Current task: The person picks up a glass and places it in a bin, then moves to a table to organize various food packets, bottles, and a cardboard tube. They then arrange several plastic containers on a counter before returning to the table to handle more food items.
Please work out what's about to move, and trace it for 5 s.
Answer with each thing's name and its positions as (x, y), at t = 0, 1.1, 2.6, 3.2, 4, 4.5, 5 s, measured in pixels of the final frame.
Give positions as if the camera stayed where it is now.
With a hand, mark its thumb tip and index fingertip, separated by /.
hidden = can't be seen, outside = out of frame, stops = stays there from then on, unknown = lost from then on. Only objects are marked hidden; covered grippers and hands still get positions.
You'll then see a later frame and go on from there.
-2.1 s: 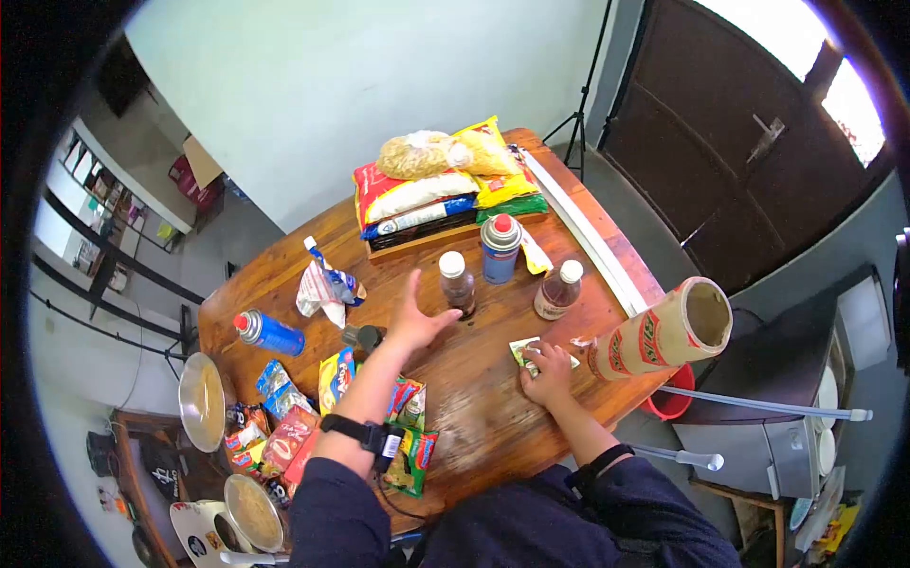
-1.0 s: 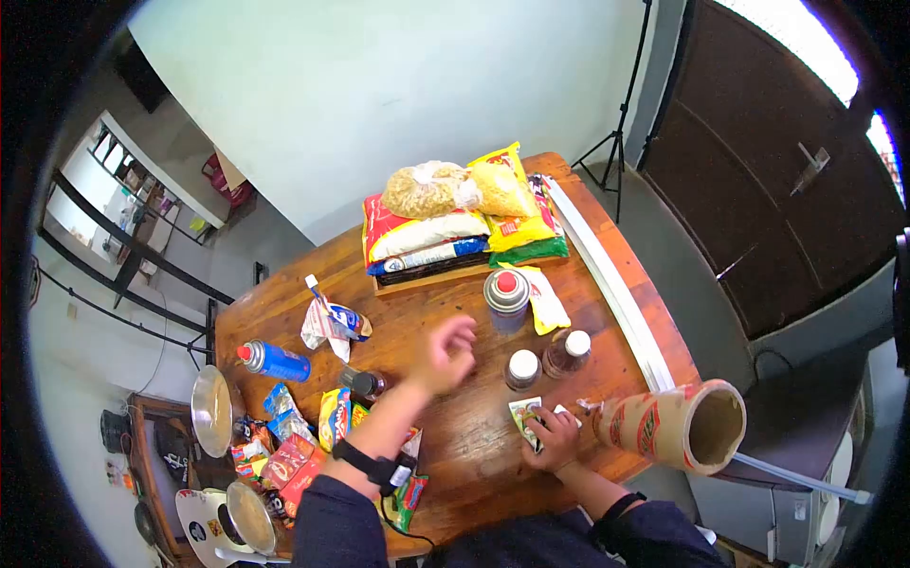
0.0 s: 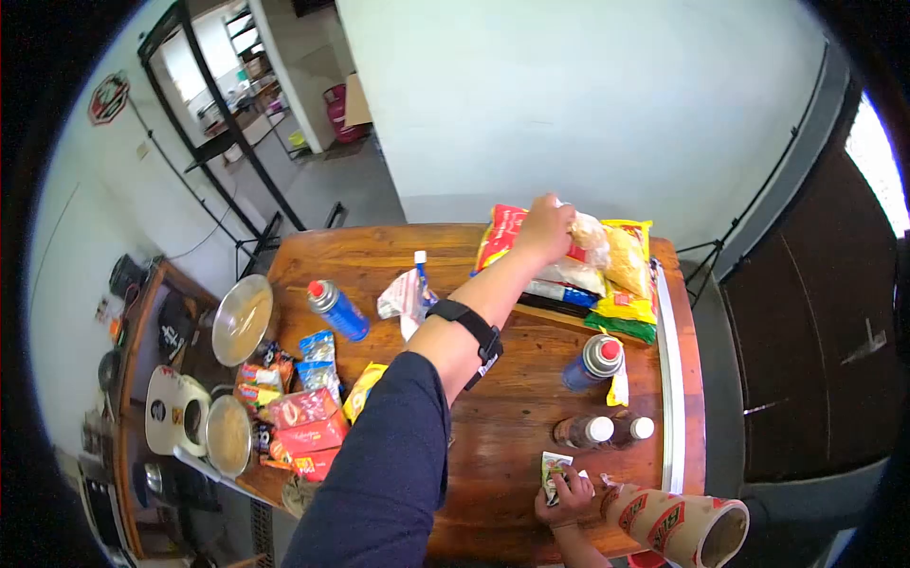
clear bag of dry noodles: (580, 239) (287, 470) (283, 457) stops
clear bag of yellow crumbs: (627, 261) (627, 261) (617, 254) (630, 250) (590, 190) (385, 485) (373, 465)
left hand: (564, 234)/(570, 219) (275, 493)/(262, 480) (389, 463)/(370, 429) (328, 470)/(312, 444) (359, 499)/(341, 471) (338, 535)/(339, 497) (305, 510)/(316, 485)
right hand: (545, 490)/(555, 474) (539, 491)/(546, 474) (590, 256)/(594, 220) (618, 242)/(621, 232) (579, 166)/(591, 163) (329, 505)/(324, 500) (343, 499)/(341, 466)

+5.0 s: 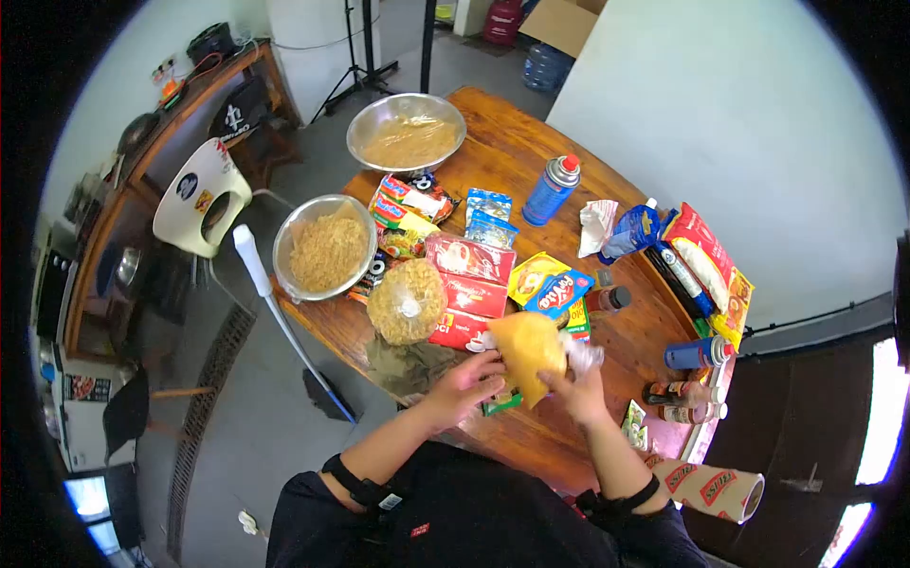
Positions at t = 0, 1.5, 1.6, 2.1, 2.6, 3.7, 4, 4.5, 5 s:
dark bottle with white cap: (677, 393) (690, 397) (691, 395) (695, 413) (698, 439) (698, 439) (698, 439) hidden hidden
reddish sauce bottle with white cap: (691, 413) (691, 413) (691, 413) (700, 416) (708, 422) (708, 422) (708, 422) hidden hidden
clear bag of yellow crumbs: (530, 352) (531, 297) (531, 297) (531, 297) (531, 297) (531, 297) (531, 297) hidden hidden
yellow Palmia margarine packet: (705, 376) (705, 376) (705, 376) (705, 376) (705, 376) (702, 435) (649, 490) outside outside
left hand: (500, 381)/(501, 353) (668, 422)/(675, 380) (672, 421)/(678, 383) (673, 436)/(686, 405) (681, 421)/(684, 403) (692, 428)/(693, 428) (624, 491)/(629, 488) outside outside
right hand: (539, 379)/(548, 342) (665, 498)/(668, 502) (668, 498)/(671, 501) (659, 501)/(660, 502) (662, 500)/(662, 501) (651, 522)/(650, 523) (582, 540)/(611, 533) outside outside

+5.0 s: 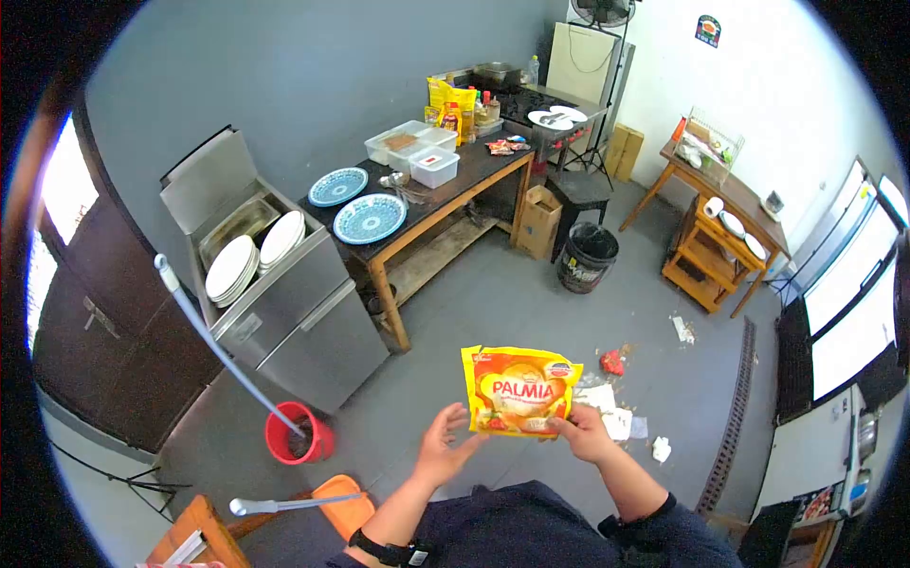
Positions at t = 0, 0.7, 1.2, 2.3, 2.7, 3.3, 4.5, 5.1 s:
yellow Palmia margarine packet: (519, 392) (500, 195) (550, 153) (483, 88) (469, 90) (461, 87) (466, 84) hidden
left hand: (476, 428)/(468, 411) (479, 206)/(481, 209) (504, 159)/(498, 156) (473, 116)/(465, 115) (478, 115)/(471, 115) (476, 115)/(469, 116) (488, 118)/(486, 118) (488, 211)/(488, 210)
right hand: (547, 420)/(543, 416) (516, 218)/(513, 215) (559, 170)/(557, 169) (492, 98)/(490, 98) (480, 98)/(478, 97) (473, 90)/(469, 89) (486, 89)/(487, 88) (491, 161)/(488, 162)

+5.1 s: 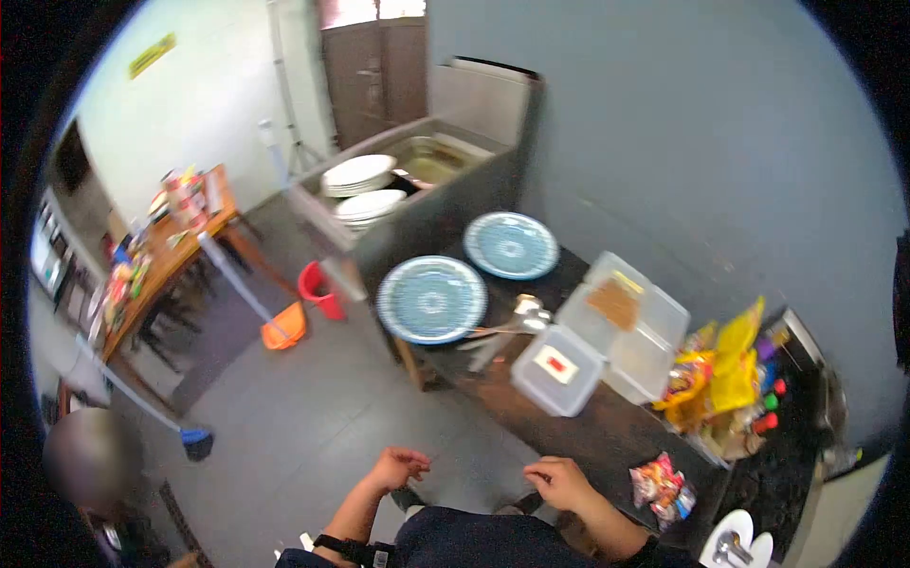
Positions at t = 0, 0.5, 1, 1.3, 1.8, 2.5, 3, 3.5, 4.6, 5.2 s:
blue gas can with red cap: hidden (177, 205) (177, 205) (177, 205) (177, 205) (177, 205) (177, 205) (177, 205) (191, 189) (191, 186)
left hand: (422, 465)/(428, 465) (309, 567)/outside (217, 488)/(218, 493) (206, 474)/(210, 476) (154, 382)/(156, 384) (154, 253)/(155, 252) (180, 234)/(182, 235) (183, 230)/(182, 232) (193, 193)/(191, 188) (190, 192)/(188, 190)
right hand: (531, 474)/(529, 469) (471, 456)/(475, 452) (311, 364)/(317, 364) (228, 324)/(231, 323) (150, 237)/(152, 232) (166, 186)/(171, 177) (174, 181)/(178, 172) (169, 184)/(173, 174) stops

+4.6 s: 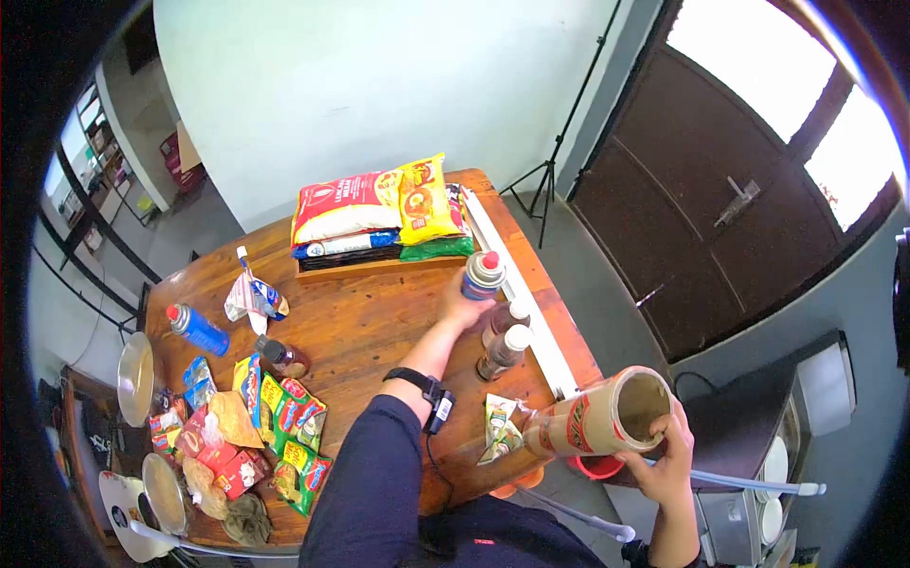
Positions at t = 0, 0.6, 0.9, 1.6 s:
cardboard tube with red print: (597, 417) (581, 429) (570, 438) (571, 440)
left hand: (493, 301)/(476, 269) (495, 301)/(463, 268) (418, 386)/(387, 340) (260, 482)/(247, 450)
right hand: (615, 456)/(655, 432) (615, 456)/(643, 429) (616, 458)/(646, 432) (375, 327)/(386, 326)

